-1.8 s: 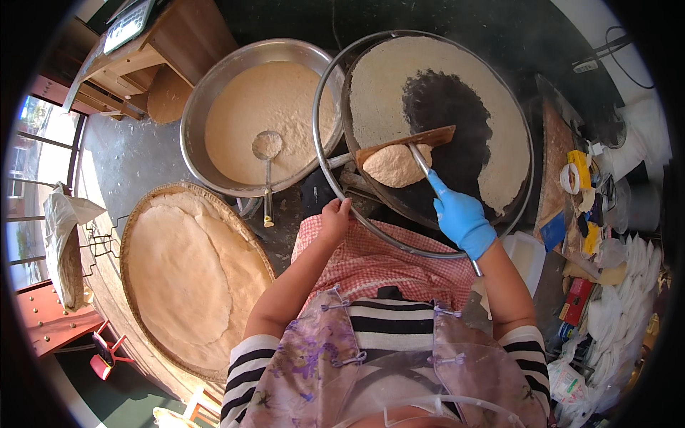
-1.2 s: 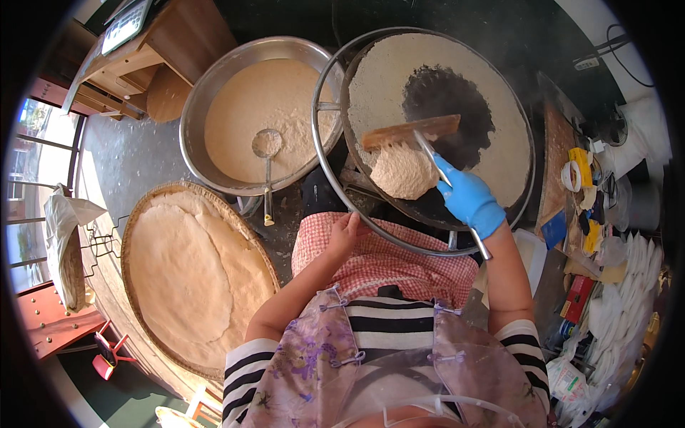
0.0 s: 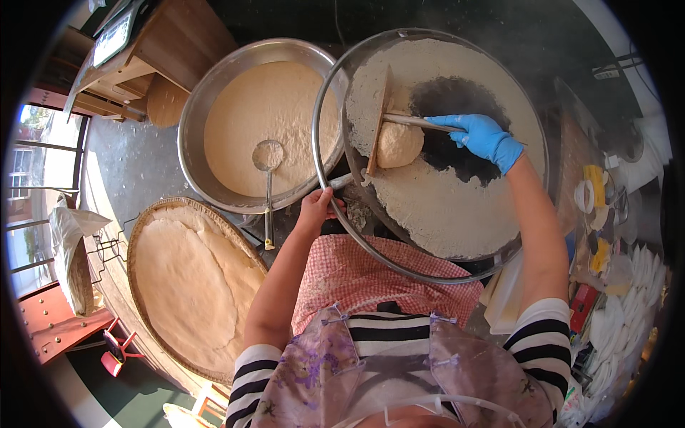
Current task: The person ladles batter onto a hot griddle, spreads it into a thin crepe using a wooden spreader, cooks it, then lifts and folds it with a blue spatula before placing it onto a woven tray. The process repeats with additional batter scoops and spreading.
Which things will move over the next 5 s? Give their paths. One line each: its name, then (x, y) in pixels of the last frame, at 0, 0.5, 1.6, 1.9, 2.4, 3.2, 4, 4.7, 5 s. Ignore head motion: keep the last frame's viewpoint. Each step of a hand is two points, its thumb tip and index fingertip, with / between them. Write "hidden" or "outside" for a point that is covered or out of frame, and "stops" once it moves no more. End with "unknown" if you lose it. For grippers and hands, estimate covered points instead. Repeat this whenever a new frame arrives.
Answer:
wooden T-shaped spreader with metal handle: (400, 120) (446, 98) (462, 123) (465, 132) (449, 130) (449, 135) (458, 129) (461, 175) (461, 195)
left hand: (329, 188)/(334, 195) (311, 186)/(319, 188) (327, 184)/(332, 189) (347, 225)/(356, 228) (321, 181)/(327, 187) (321, 185)/(326, 190) (327, 189)/(332, 193) (339, 214)/(348, 217) (364, 235)/(370, 239)
right hand: (456, 136)/(434, 120) (479, 133)/(471, 112) (490, 168)/(483, 149) (491, 173)/(484, 150) (491, 172)/(481, 149) (492, 175)/(481, 154) (479, 174)/(475, 148) (474, 238)/(480, 212) (493, 221)/(488, 209)

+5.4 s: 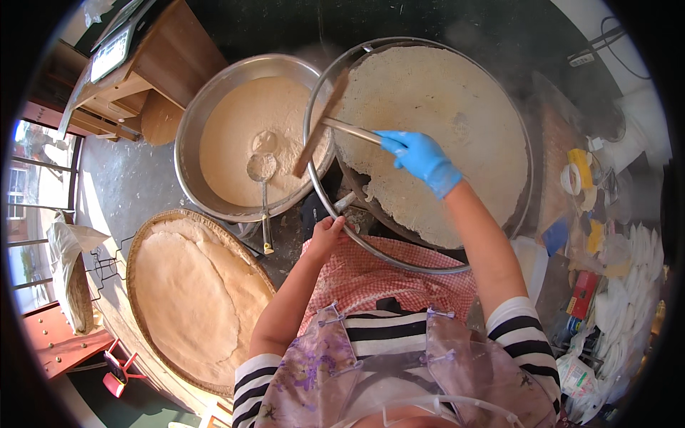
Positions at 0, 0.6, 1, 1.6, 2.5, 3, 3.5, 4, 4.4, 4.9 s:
wooden T-shaped spreader with metal handle: (338, 125) (417, 201) (412, 194) (339, 169) (352, 194) (326, 195) (317, 191) (348, 146) (411, 153) (388, 153)
blue flat scraper with wooden edge: (555, 235) (555, 235) (555, 235) (551, 222) (462, 242) (499, 164) (464, 153) (451, 190) (506, 215) (513, 234)
left hand: (342, 217)/(347, 220) (413, 262)/(408, 269) (449, 254)/(447, 253) (369, 245)/(375, 245) (351, 242)/(368, 259) (328, 239)/(348, 251) (325, 230)/(347, 240) (349, 201)/(368, 216) (413, 219)/(419, 229) (396, 235)/(409, 243)
right hand: (385, 144)/(381, 138) (456, 251)/(458, 238) (486, 267)/(497, 251) (545, 227)/(542, 224) (475, 232)/(461, 223) (503, 185)/(505, 169) (463, 161)/(461, 148) (466, 200)/(456, 183) (517, 238)/(512, 212) (514, 248)/(511, 232)

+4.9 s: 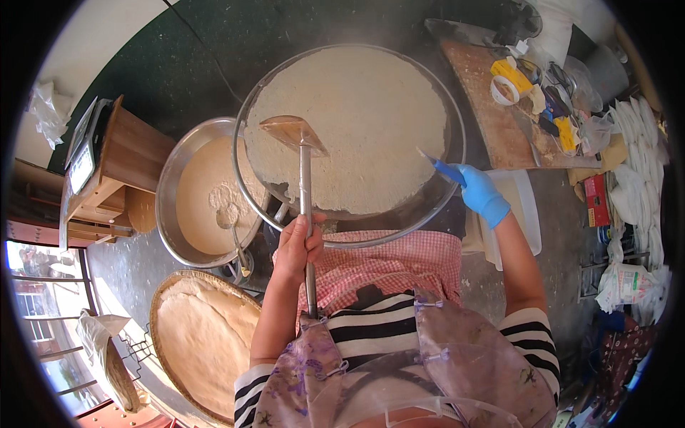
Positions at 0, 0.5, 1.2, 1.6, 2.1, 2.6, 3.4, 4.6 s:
wooden T-shaped spreader with metal handle: (304, 158) (247, 182) (225, 196) (236, 188) (234, 190) (331, 128) (493, 226) (493, 226)
blue flat scraper with wooden edge: (443, 168) (390, 221) (392, 195) (401, 217) (386, 230) (387, 214) (500, 232) (328, 211)
left hand: (301, 216)/(323, 219) (261, 224)/(284, 218) (245, 232)/(265, 224) (252, 227)/(273, 221) (253, 231)/(276, 224) (353, 187)/(362, 172) (261, 208)/(265, 213) (307, 254)/(313, 254)
right hand: (460, 182)/(449, 169) (413, 223)/(397, 212) (418, 203)/(409, 191) (428, 217)/(415, 205) (416, 224)/(402, 214) (410, 220)/(397, 208) (503, 232)/(493, 242) (349, 214)/(338, 201)

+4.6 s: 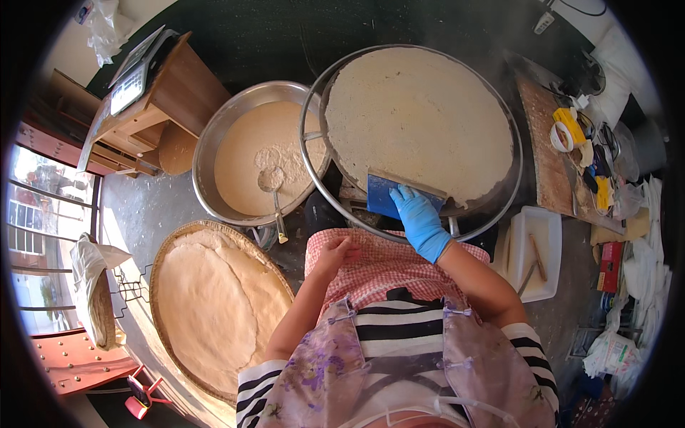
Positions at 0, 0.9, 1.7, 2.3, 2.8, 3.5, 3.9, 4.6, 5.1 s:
blue flat scraper with wooden edge: (402, 197) (437, 217) (464, 231) (470, 215) (438, 159) (435, 146) (384, 136) (469, 158) (466, 152)
left hand: (350, 237)/(354, 239) (370, 251)/(372, 249) (350, 229)/(352, 226) (353, 217)/(357, 220) (374, 234)/(377, 235) (335, 230)/(336, 227) stops
right hand: (408, 208)/(401, 193) (444, 243)/(445, 223) (468, 241)/(465, 218) (484, 236)/(474, 214) (447, 175)/(435, 153) (444, 165)/(444, 159) (386, 157)/(387, 152) (476, 166)/(473, 152) (467, 158)/(462, 146)

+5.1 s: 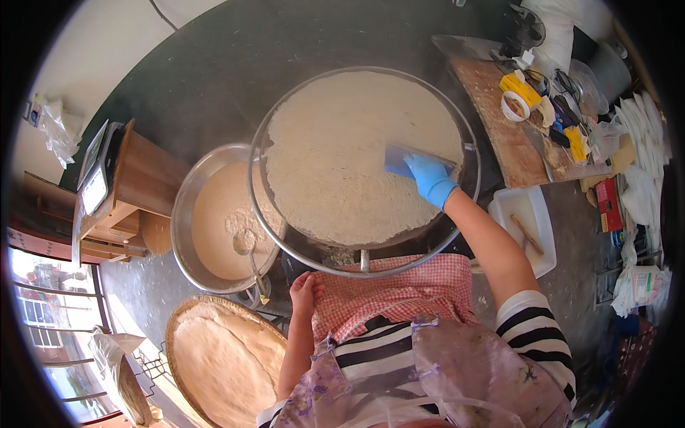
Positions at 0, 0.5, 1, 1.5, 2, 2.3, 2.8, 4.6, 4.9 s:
blue flat scraper with wooden edge: (415, 163) (435, 210) (461, 191) (420, 249) (443, 248) (455, 236) (460, 231) (455, 241) (455, 243)
left hand: (311, 276)/(310, 273) (311, 275)/(310, 272) (311, 274)/(311, 272) (295, 247)/(304, 251) (303, 241)/(308, 244) (357, 254)/(361, 256) (305, 270)/(312, 269) (303, 273)/(308, 273) (300, 273)/(305, 278)
right hand: (417, 169)/(409, 158) (447, 209)/(451, 203) (471, 211)/(473, 200) (444, 264)/(434, 248) (457, 257)/(449, 248) (458, 256)/(457, 241) (463, 257)/(463, 240) (463, 249)/(451, 248) (463, 250)/(454, 247)

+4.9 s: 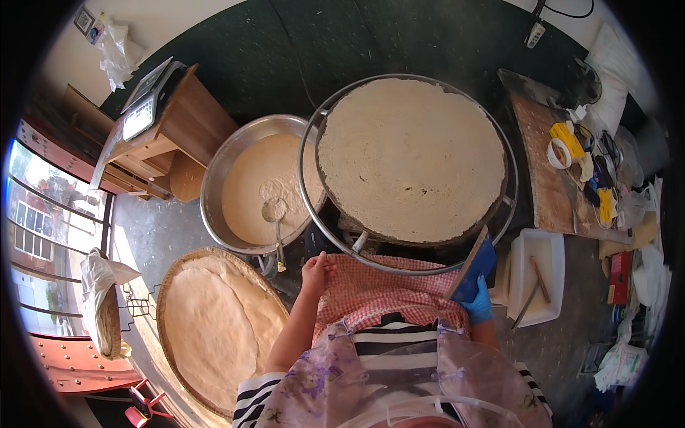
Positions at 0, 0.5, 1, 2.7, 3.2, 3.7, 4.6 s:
blue flat scraper with wooden edge: (474, 266) (473, 267) (473, 269) (468, 267) (467, 267) (466, 269) (462, 208)
right hand: (480, 275)/(472, 270) (479, 276)/(472, 270) (478, 277)/(471, 272) (474, 273)/(467, 269) (473, 273)/(466, 268) (473, 276)/(464, 272) (466, 202)/(468, 204)

